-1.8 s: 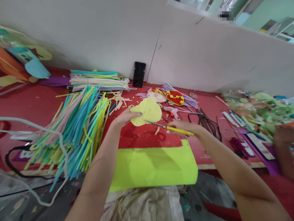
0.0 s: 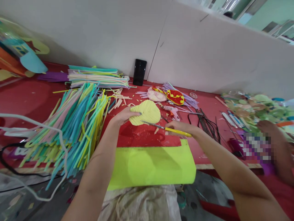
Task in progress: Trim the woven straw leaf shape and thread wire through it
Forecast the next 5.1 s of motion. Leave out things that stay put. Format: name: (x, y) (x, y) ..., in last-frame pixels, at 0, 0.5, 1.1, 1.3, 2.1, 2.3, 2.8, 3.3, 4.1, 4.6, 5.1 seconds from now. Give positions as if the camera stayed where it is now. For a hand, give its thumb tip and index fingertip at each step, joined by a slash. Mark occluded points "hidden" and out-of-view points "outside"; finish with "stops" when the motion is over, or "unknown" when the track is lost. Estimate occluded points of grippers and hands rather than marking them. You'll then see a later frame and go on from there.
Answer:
yellow woven leaf shape: (146, 113) (131, 91) (138, 94) (143, 97) (148, 103) (147, 102) (146, 99) (146, 100) (147, 103) (145, 101) (145, 111)
yellow-handled scissors: (168, 129) (176, 122) (163, 132) stops
left hand: (141, 115)/(142, 111) (130, 98)/(126, 92) (138, 102)/(133, 94) (141, 105)/(138, 97) (146, 109)/(144, 102) (146, 108)/(143, 101) (145, 107)/(140, 100) (146, 108)/(142, 100) (148, 109)/(144, 103) (146, 109)/(143, 102) (134, 100)/(142, 104)
right hand: (165, 134)/(170, 135) (170, 124)/(172, 127) (159, 111)/(159, 112) (153, 104)/(152, 104) (156, 108)/(154, 111) (157, 107)/(155, 110) (157, 106)/(154, 107) unknown

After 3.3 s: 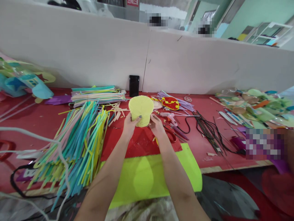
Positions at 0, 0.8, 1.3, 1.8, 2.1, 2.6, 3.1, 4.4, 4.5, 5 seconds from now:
yellow woven leaf shape: (141, 110) (142, 113) (140, 111) (141, 120) (142, 117) (140, 119) (147, 118) (151, 132) (148, 128) (148, 126)
left hand: (141, 118)/(137, 111) (143, 119)/(139, 113) (141, 119)/(138, 113) (130, 112)/(138, 114) (140, 118)/(139, 113) (140, 118)/(138, 115) (143, 122)/(145, 117) (144, 133)/(144, 122) (139, 129)/(135, 116) (143, 129)/(143, 126)

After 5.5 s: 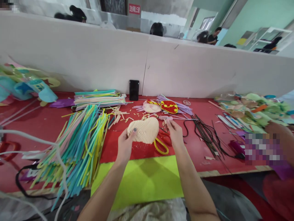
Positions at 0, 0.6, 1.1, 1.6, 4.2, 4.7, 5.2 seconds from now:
yellow woven leaf shape: (144, 130) (135, 113) (142, 112) (141, 121) (140, 125) (151, 116) (154, 116)
left hand: (135, 131)/(135, 127) (126, 119)/(126, 116) (135, 120)/(132, 116) (131, 120)/(133, 121) (137, 123)/(137, 120) (135, 122)/(139, 119) (128, 118)/(139, 117)
right hand: (168, 121)/(165, 124) (188, 123)/(186, 124) (150, 115)/(149, 112) (149, 119)/(148, 116) (163, 117)/(163, 111) (154, 119)/(152, 118) (162, 117)/(160, 115)

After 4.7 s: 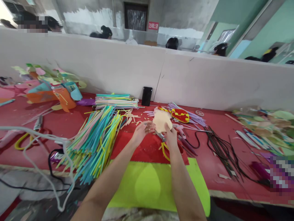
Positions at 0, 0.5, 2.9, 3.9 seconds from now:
yellow woven leaf shape: (162, 121) (164, 122) (144, 119) (142, 121)
yellow-handled scissors: (164, 145) (164, 145) (164, 145) (188, 140)
left hand: (147, 125)/(151, 122) (140, 120)/(151, 121) (141, 122)/(139, 118) (140, 123)/(138, 119)
right hand: (165, 125)/(163, 123) (173, 123)/(171, 121) (168, 146)/(171, 141) (196, 147)/(193, 145)

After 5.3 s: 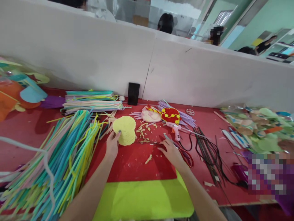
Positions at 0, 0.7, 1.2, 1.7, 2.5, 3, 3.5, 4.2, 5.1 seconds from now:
yellow woven leaf shape: (125, 130) (124, 130) (126, 131) (126, 132) (128, 145) stops
thin dark wires: (161, 144) (174, 132) (172, 134) (185, 130) (187, 128) (164, 131) (188, 133) (150, 131) (181, 127)
left hand: (120, 132)/(118, 127) (120, 133)/(118, 128) (121, 133)/(120, 128) (122, 134)/(121, 129) (125, 141)/(124, 136) (152, 143)/(151, 143) (156, 134)/(159, 126) (136, 151)/(133, 161) (139, 153)/(136, 162)
right hand: (160, 147)/(160, 144) (174, 129)/(173, 128) (166, 135)/(164, 132) (186, 129)/(187, 129) (183, 128)/(183, 127) (166, 130)/(165, 128) (185, 132)/(184, 130) (177, 118)/(173, 117) (187, 123)/(184, 124)

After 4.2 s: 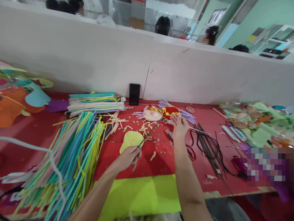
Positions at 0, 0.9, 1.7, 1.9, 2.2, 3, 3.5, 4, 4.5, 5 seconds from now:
thin dark wires: (154, 128) (183, 124) (175, 140) (168, 139) (158, 133) (152, 127) (152, 127) stops
left hand: (142, 147)/(139, 157) (144, 149)/(143, 158) (158, 89)/(162, 94) (161, 111)/(161, 111) (157, 128)/(157, 128) (149, 125)/(150, 126) (148, 128)/(151, 125) (148, 127)/(150, 124) (149, 124)/(150, 124) (146, 125)/(148, 123)
right hand: (178, 115)/(175, 115) (188, 120)/(186, 121) (179, 127)/(174, 128) (170, 130)/(164, 131) (158, 129)/(156, 133) (155, 131)/(152, 135) (156, 132)/(154, 135) (154, 131)/(151, 133) stops

